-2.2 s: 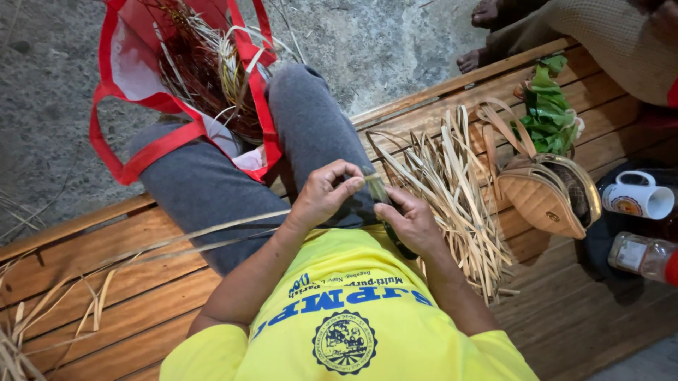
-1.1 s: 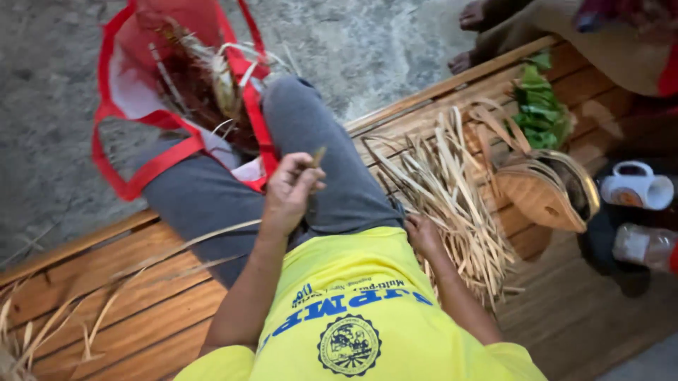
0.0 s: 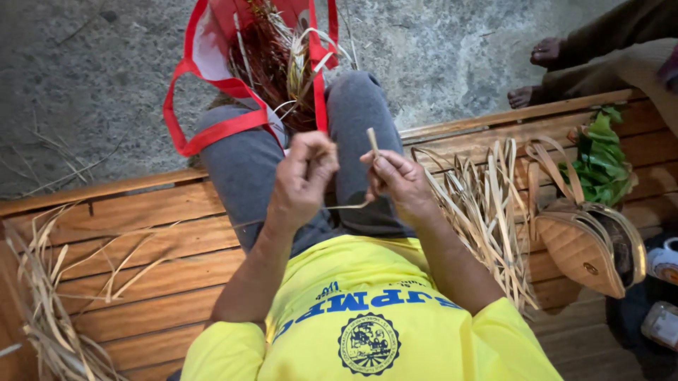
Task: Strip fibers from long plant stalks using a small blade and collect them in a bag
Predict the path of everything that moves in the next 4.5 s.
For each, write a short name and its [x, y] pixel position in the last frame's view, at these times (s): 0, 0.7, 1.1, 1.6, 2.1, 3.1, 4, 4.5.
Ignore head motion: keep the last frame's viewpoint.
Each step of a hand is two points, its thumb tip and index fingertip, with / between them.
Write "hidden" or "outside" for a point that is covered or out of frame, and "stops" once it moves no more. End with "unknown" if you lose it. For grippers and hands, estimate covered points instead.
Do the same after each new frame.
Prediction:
long tan plant strip: [344, 206] [337, 176] [270, 105] [331, 178] [396, 101] [375, 176] [310, 196] [223, 117]
left hand: [335, 161]/[332, 150] [334, 171]/[323, 176] [85, 146]/[88, 137] [167, 137]/[176, 130] [339, 129]/[352, 133] [222, 175]/[227, 165] [298, 192]/[304, 199] [228, 122]/[256, 109]
right hand: [379, 161]/[367, 157] [356, 182]/[343, 167] [457, 78]/[453, 82] [499, 61]/[501, 56] [361, 119]/[364, 114] [565, 190]/[569, 201] [325, 196]/[311, 184] [508, 216]/[503, 239]

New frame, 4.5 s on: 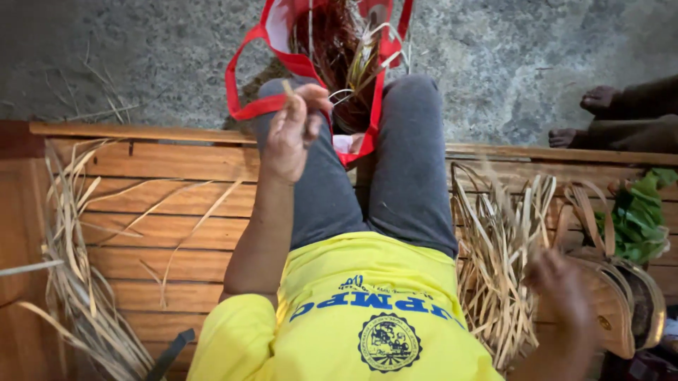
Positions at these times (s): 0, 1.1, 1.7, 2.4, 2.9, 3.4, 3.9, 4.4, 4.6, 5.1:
long tan plant strip: [289, 93] [365, 202] [340, 100] [449, 104] [430, 110] [455, 115] [385, 131] [395, 193] [399, 199] [344, 220]
left hand: [294, 99]/[320, 93] [364, 144]/[363, 135] [235, 138]/[247, 142] [275, 122]/[270, 122] [372, 140]/[381, 137] [365, 167]/[372, 169] [244, 160]/[250, 154] [242, 172]/[248, 170] [275, 188]/[281, 184] [356, 207]/[353, 188]
right hand: [537, 252]/[526, 274] [370, 164]/[367, 145] [448, 90]/[439, 88] [463, 94]/[459, 92] [422, 115]/[416, 107] [487, 96]/[483, 90] [522, 102]/[516, 94] [567, 227]/[554, 229] [622, 199]/[623, 215] [356, 203]/[349, 194]

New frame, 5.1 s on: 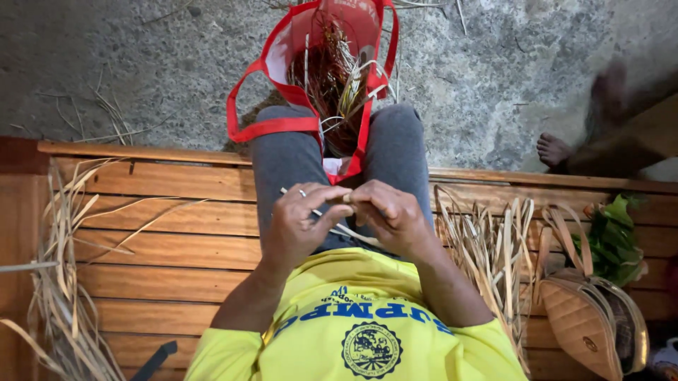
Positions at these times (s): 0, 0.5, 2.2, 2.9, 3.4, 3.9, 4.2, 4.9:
long tan plant strip: hidden hidden hidden [365, 152] [305, 182] [286, 143] [318, 135] [372, 144]
left hand: [353, 212]/[350, 195] [339, 193]/[338, 194] unknown
right hand: [353, 209]/[347, 201] [360, 218]/[351, 216] [382, 108]/[379, 93] [377, 171]/[384, 174] [431, 182]/[422, 177] [545, 111]/[537, 120] [567, 80]/[563, 81] [388, 143]/[385, 136]

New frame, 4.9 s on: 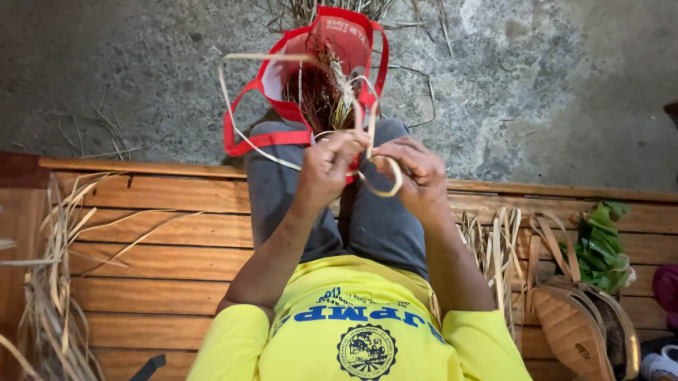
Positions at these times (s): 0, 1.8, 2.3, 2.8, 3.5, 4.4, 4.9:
long tan plant strip: [360, 159] [422, 158] [423, 167] [373, 143] [302, 217] [312, 224] [296, 220]
left hand: [358, 143]/[367, 153] [266, 186]/[271, 184] [258, 196]/[264, 191] [139, 162]/[145, 157] [418, 212]/[414, 197] [411, 213]/[409, 210] [409, 217]/[407, 212]

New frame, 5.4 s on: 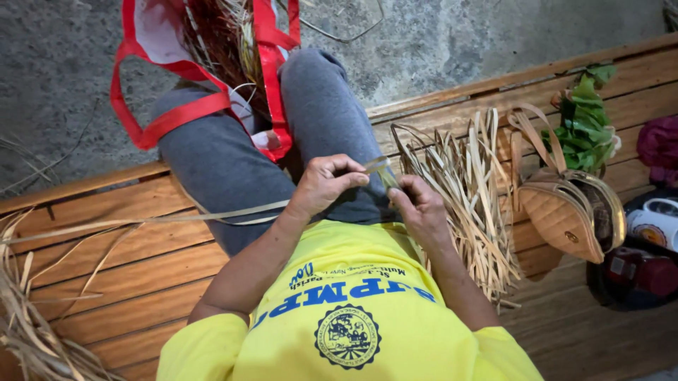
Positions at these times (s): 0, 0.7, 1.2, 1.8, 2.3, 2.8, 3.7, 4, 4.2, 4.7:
small dark-handled knife: [394, 190] [395, 186] [416, 199] hidden hidden hidden hidden hidden hidden hidden
long tan plant strip: [244, 212] [243, 208] [224, 211] [232, 219] [239, 226] [248, 115] [315, 118] stops
left hand: [365, 180]/[364, 172] [365, 183]/[364, 180] [335, 158]/[338, 159] [347, 169]/[351, 166] [296, 161]/[289, 141] [157, 145]/[179, 140] [247, 143]/[258, 138] [256, 156]/[264, 146] [247, 152]/[260, 151] [263, 158]/[267, 153]
right hand: [390, 193]/[390, 188] [394, 183]/[396, 182] [415, 207]/[419, 207] [361, 168]/[350, 154] [331, 153]/[324, 152] [370, 77]/[357, 78] [362, 67]/[358, 59] [366, 70]/[362, 60] [356, 78]/[352, 67] [345, 81]/[341, 72]

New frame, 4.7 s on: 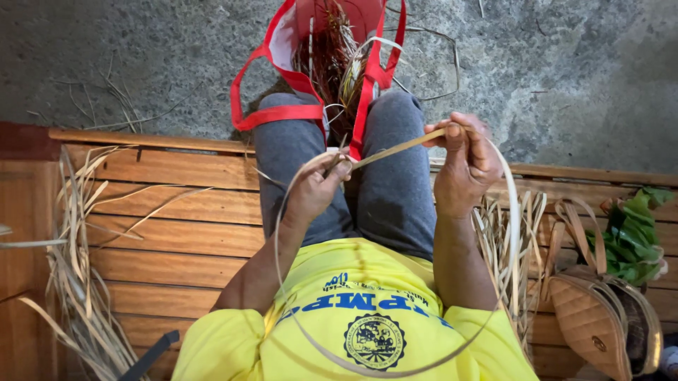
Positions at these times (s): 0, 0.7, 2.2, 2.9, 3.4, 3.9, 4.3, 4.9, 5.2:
long tan plant strip: [408, 145] [344, 166] [295, 144] [341, 178] [350, 167] [433, 114] [412, 154] [422, 159] [435, 151]
left hand: [348, 165]/[353, 163] [210, 143]/[209, 139] [303, 153]/[307, 141] [340, 169]/[331, 166] [274, 199]/[274, 209] [145, 167]/[119, 152] [371, 145]/[378, 149] [367, 170]/[375, 173] [321, 166]/[338, 160]
right hand: [455, 125]/[452, 117] [492, 210]/[488, 201] [580, 279]/[579, 268] [354, 198]/[351, 165] [429, 152]/[413, 141] [572, 106]/[568, 100] [466, 127]/[465, 121] [509, 116]/[510, 111] [553, 122]/[555, 116]

